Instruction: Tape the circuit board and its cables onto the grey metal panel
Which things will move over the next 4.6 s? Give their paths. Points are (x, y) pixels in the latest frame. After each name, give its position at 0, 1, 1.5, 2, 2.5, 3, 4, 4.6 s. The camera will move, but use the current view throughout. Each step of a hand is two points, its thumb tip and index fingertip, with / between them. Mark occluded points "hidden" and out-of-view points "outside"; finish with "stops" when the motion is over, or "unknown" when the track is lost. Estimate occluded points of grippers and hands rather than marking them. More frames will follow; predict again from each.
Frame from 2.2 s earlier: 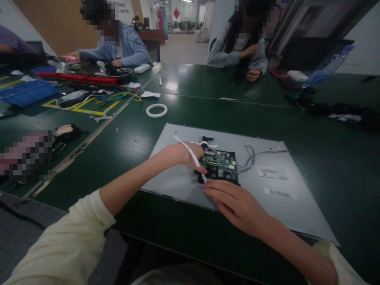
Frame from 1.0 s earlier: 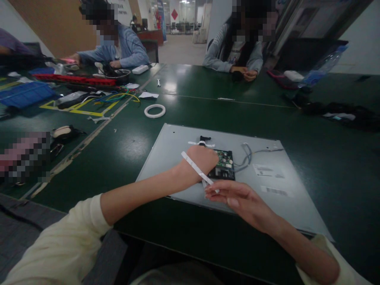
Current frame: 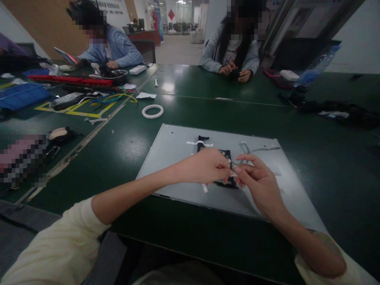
white tape strip: (231, 173) (231, 171) (232, 169) (239, 175) (239, 178) (240, 179) (238, 179) (235, 179)
left hand: (230, 173)/(226, 184) (231, 170)/(225, 174) (230, 168)/(214, 179) (222, 153)/(213, 155) (225, 180)/(233, 180) (221, 182)/(241, 179) (223, 182)/(235, 181) (223, 184)/(235, 182)
right hand: (234, 167)/(235, 161) (237, 170)/(234, 170) (235, 169)/(234, 173) (245, 172)/(253, 184) (242, 178)/(255, 188) (241, 178)/(253, 188) (240, 177)/(253, 188) (239, 180)/(246, 184)

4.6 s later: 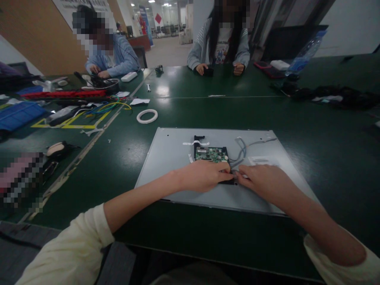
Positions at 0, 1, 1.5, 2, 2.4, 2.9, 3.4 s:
green circuit board on black mount with cables: (211, 157) (211, 157) (211, 157) (211, 157) (210, 160) (220, 145) (246, 133)
grey metal panel: (221, 167) (221, 167) (221, 167) (221, 167) (221, 168) (236, 159) (274, 149)
white tape strip: (233, 175) hidden hidden (221, 177) hidden hidden hidden
left hand: (221, 181)/(233, 179) (222, 182)/(235, 178) (221, 182)/(235, 179) (194, 134)/(201, 135) (154, 120)/(157, 119) (154, 120)/(155, 117) (160, 127)/(163, 118)
right hand: (238, 176)/(245, 179) (238, 176)/(246, 182) (236, 175)/(243, 182) (224, 205)/(211, 172) (216, 206)/(201, 180) (215, 178)/(212, 156) (232, 151)/(236, 137)

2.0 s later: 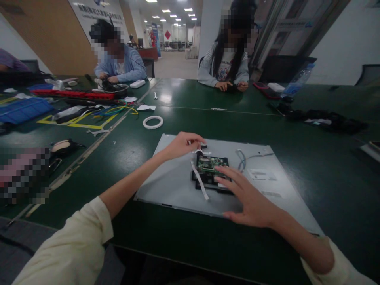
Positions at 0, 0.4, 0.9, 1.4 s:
green circuit board on black mount with cables: (212, 169) (212, 169) (221, 156) (246, 146)
grey metal panel: (223, 178) (223, 178) (237, 170) (272, 163)
left hand: (200, 143)/(206, 144) (161, 127)/(163, 125) (160, 126)/(162, 123) (165, 133)/(169, 125)
right hand: (225, 213)/(214, 179) (217, 214)/(204, 187) (217, 187)/(214, 165) (233, 162)/(237, 149)

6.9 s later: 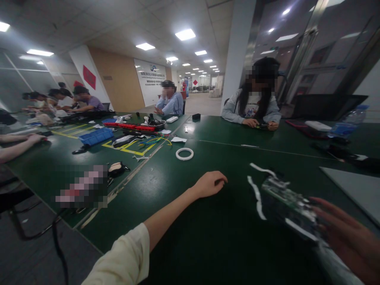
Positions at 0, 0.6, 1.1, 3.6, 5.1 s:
green circuit board on black mount with cables: (287, 203) (246, 210) (242, 208) stops
grey metal panel: (359, 192) (359, 192) (359, 192) hidden (375, 239)
white tape strip: (301, 230) (262, 249) stops
left hand: (225, 184)/(229, 183) (237, 197)/(236, 177) (234, 193)/(236, 190) (236, 199)/(239, 189) (235, 195)/(238, 188)
right hand: (316, 207)/(312, 202) (264, 219)/(258, 206) (263, 221)/(256, 208) unknown

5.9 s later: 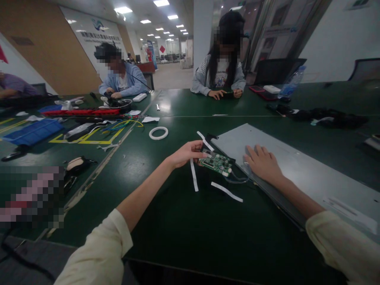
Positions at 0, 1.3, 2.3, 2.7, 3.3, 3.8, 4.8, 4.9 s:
green circuit board on black mount with cables: (216, 165) (207, 155) (204, 163) (205, 166) stops
grey metal panel: hidden (240, 182) (226, 175) stops
white tape strip: (227, 192) (224, 169) (221, 177) stops
left hand: (205, 154)/(209, 146) (200, 145)/(200, 143) (201, 155)/(201, 153) (199, 159)/(191, 161) (199, 159)/(189, 161) (196, 158)/(188, 162) (206, 177)/(214, 159) (206, 177)/(214, 159)

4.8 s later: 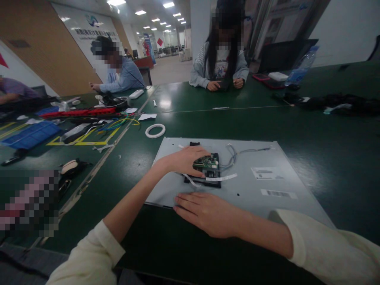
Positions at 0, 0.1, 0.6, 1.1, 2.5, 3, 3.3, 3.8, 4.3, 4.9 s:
green circuit board on black mount with cables: (205, 166) (205, 167) (206, 167) (206, 167) (205, 169) (205, 169) (206, 170) (206, 169) (205, 168) (218, 159)
white tape strip: (221, 179) (221, 179) (223, 179) (222, 179) (217, 185) (216, 185) (216, 186) (217, 186) (214, 189) (209, 142)
left hand: (204, 177)/(212, 157) (204, 178)/(213, 158) (205, 176)/(214, 158) (203, 179)/(213, 157) (193, 172)/(213, 162) (202, 171)/(214, 159) (211, 173)/(214, 162) (217, 174)/(214, 162) (213, 170)/(218, 163) (203, 168)/(223, 175)
right hand: (190, 220)/(176, 210) (190, 220)/(176, 210) (188, 224)/(176, 211) (188, 222)/(176, 211) (189, 222)/(178, 212) (190, 222)/(177, 212) (190, 223)/(177, 212) (191, 222)/(178, 212) (191, 220)/(177, 210) (188, 228)/(175, 211)

